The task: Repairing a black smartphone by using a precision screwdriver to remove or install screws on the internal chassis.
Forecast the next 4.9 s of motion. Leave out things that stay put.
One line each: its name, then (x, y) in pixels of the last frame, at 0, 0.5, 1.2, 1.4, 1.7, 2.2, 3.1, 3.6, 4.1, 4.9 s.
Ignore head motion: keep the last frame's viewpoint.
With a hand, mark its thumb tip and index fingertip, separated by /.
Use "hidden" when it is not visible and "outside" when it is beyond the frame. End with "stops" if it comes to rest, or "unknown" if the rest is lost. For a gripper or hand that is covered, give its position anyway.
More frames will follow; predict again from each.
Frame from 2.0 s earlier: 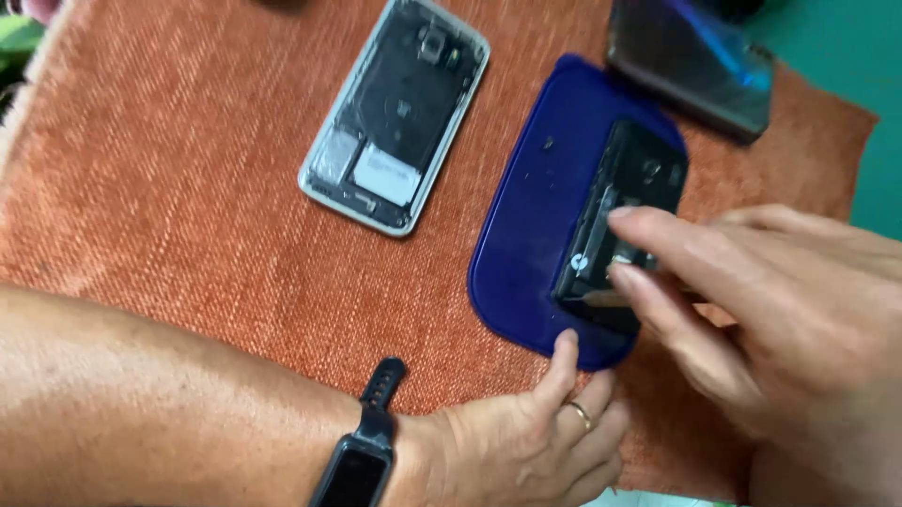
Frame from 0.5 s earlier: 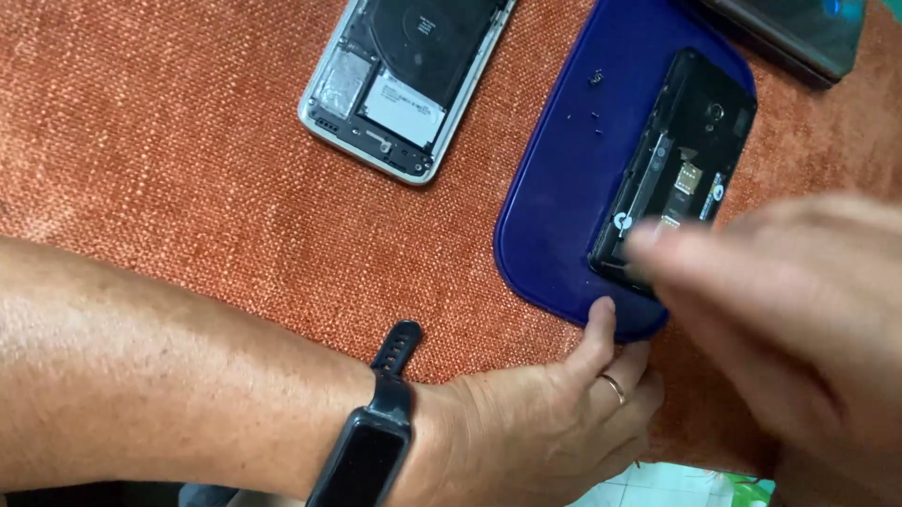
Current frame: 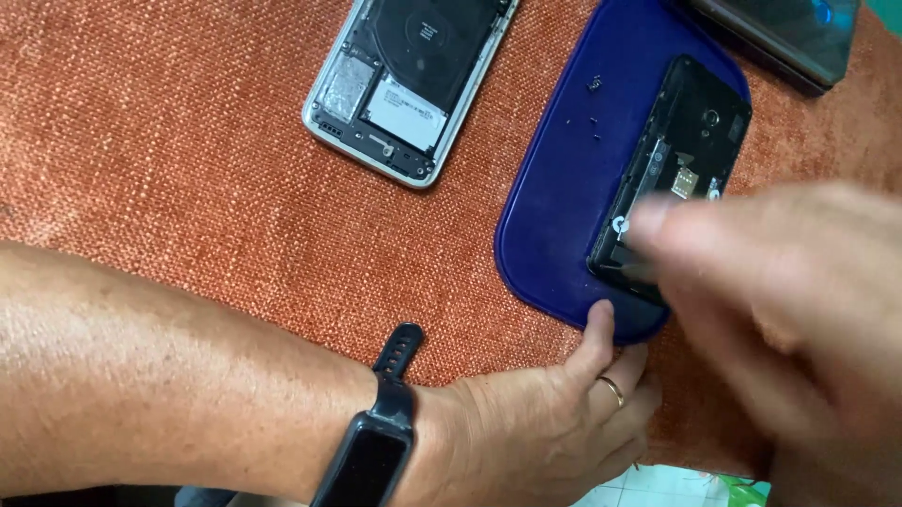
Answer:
gold precision screwdriver: hidden (650, 269) (654, 268) (652, 269) (650, 270) (646, 273) (641, 281) hidden hidden (704, 315)
left hand: (616, 455)/(634, 406) (620, 461)/(645, 401) (620, 457)/(644, 405) (622, 456)/(640, 407) (623, 461)/(634, 410) (618, 457)/(635, 406) (618, 453)/(632, 398) (615, 439)/(635, 399) (625, 448)/(666, 421) outside

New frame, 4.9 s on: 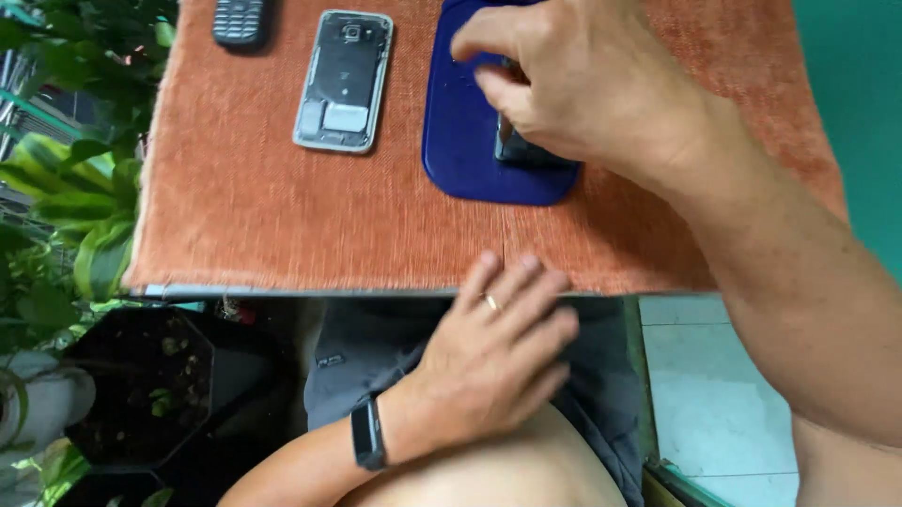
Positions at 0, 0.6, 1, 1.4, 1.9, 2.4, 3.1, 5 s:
left hand: (563, 369)/(571, 322) outside/(553, 482) outside/(540, 438) outside (484, 338)/(480, 307) (453, 255)/(468, 200) (573, 258)/(609, 234) (614, 223)/(667, 157)
right hand: (487, 68)/(465, 49) (495, 89)/(476, 46) (500, 83)/(480, 58) (499, 83)/(482, 51) (499, 94)/(468, 58) (504, 97)/(454, 59) (499, 114)/(452, 112) (532, 157)/(545, 166)

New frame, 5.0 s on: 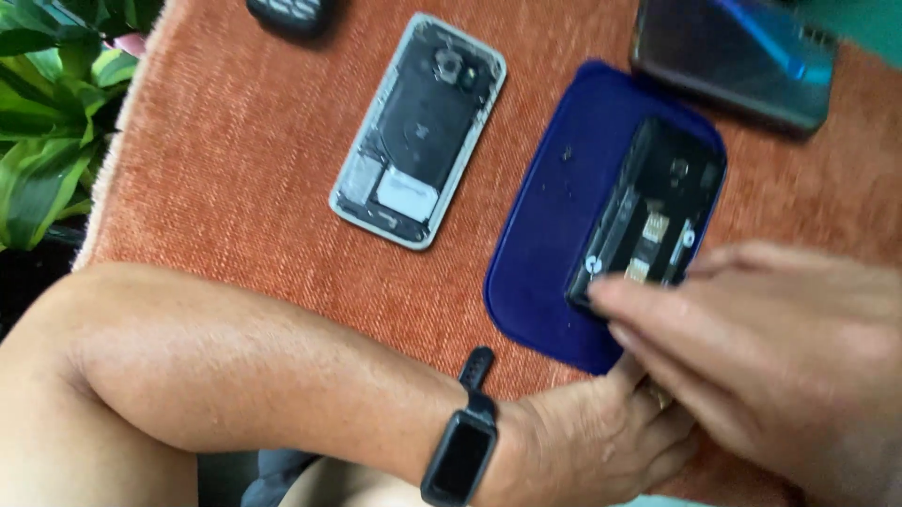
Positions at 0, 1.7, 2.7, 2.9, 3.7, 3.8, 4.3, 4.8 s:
gold precision screwdriver: hidden hidden hidden (790, 227) (697, 161) (697, 163) (690, 162) (701, 167)
left hand: (685, 476)/(776, 431) (672, 450)/(742, 402) (670, 447)/(702, 411) (666, 454)/(708, 418) (599, 455)/(594, 336) (601, 453)/(590, 338) (596, 437)/(585, 350) (592, 440)/(594, 347)
right hand: (619, 348)/(625, 353) (652, 326)/(590, 282) unknown

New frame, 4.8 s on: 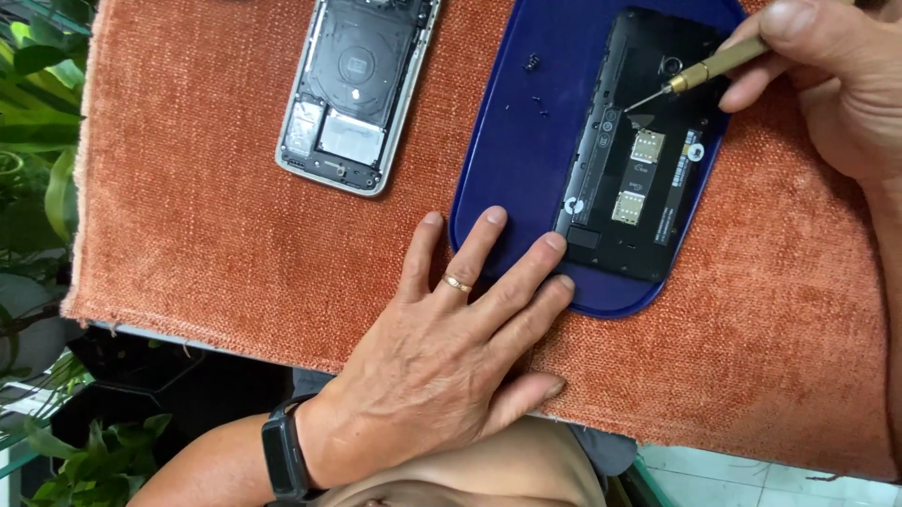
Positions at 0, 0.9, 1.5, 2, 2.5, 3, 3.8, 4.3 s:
gold precision screwdriver: (724, 61) (721, 40) (672, 45) (785, 58) (845, 282) (824, 272) (815, 275) (810, 291)
right hand: (770, 4)/(743, 38) (731, 3)/outside (669, 22)/outside outside (880, 269)/outside (844, 261)/outside (833, 264)/outside (816, 286)/outside

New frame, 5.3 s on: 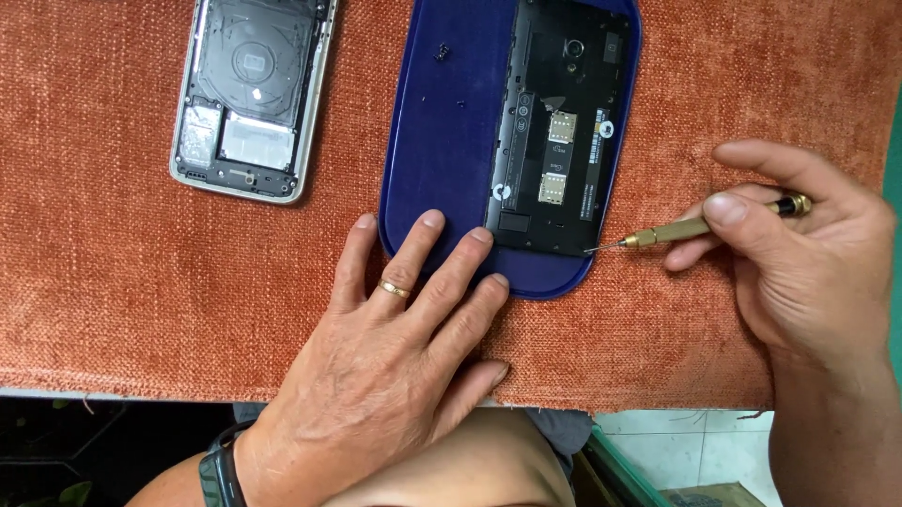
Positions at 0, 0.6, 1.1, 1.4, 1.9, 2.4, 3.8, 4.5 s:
gold precision screwdriver: (699, 225) (698, 225) (700, 226) (702, 227) (708, 263) (619, 260) hidden (630, 259)
right hand: (706, 203)/(713, 155) (703, 205)/(717, 152) (707, 208)/(731, 149) (708, 205)/(729, 153) (698, 275)/(738, 200) (603, 276)/(595, 220) (631, 296)/(595, 244) (618, 259)/(612, 211)

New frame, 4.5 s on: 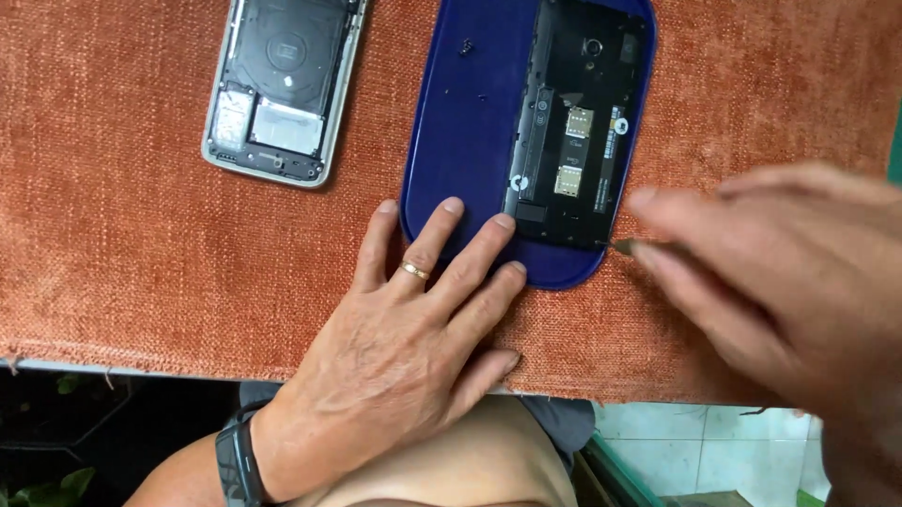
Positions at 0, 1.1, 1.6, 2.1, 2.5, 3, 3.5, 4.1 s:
gold precision screwdriver: (648, 249) (644, 260) (666, 270) (622, 264) (625, 258) (636, 251) hidden hidden
left hand: (521, 356)/(522, 271) (523, 363)/(520, 277) (519, 367)/(518, 281) (518, 370)/(518, 285) (522, 362)/(523, 280) (523, 361)/(523, 273) (519, 126)/(549, 34) (521, 51)/outside
right hand: (637, 249)/(632, 204) (677, 266)/(636, 216) (645, 273)/(658, 224) (655, 293)/(623, 252) (669, 270)/(636, 227) (649, 251)/(645, 205) (690, 282)/(661, 242) (690, 286)/(692, 238)

